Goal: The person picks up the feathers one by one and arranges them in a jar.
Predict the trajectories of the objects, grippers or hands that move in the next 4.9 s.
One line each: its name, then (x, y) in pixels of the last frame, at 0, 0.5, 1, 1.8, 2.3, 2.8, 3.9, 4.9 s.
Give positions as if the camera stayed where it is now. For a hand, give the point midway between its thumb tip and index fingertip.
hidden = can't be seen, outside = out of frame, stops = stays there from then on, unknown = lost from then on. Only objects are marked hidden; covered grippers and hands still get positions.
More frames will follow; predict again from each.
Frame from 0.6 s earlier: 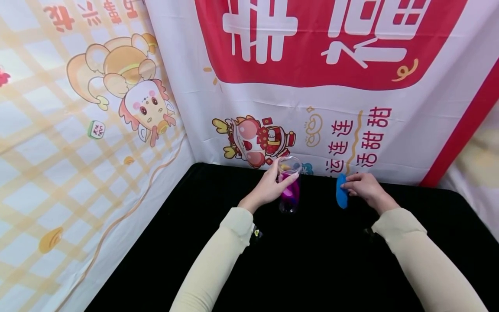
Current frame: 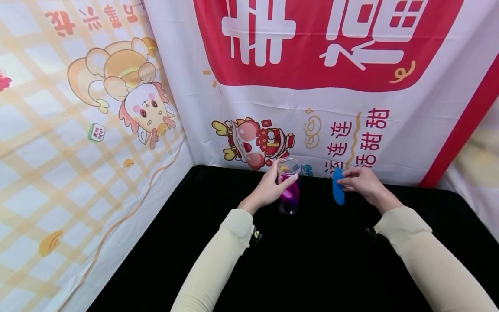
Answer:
blue feather: (338, 187) (333, 184) (331, 177) (323, 169) (315, 161) (309, 154) (295, 153) (288, 196)
right hand: (333, 179) (330, 176) (326, 171) (319, 162) (312, 156) (308, 148) (294, 149) (288, 157)

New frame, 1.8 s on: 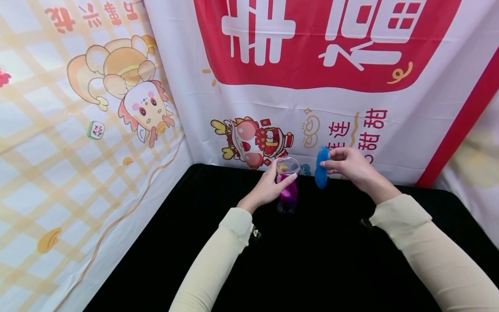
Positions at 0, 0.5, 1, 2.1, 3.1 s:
blue feather: (321, 168) (314, 160) (308, 153) (294, 152) (287, 195)
right hand: (318, 161) (311, 155) (307, 147) (293, 148) (287, 156)

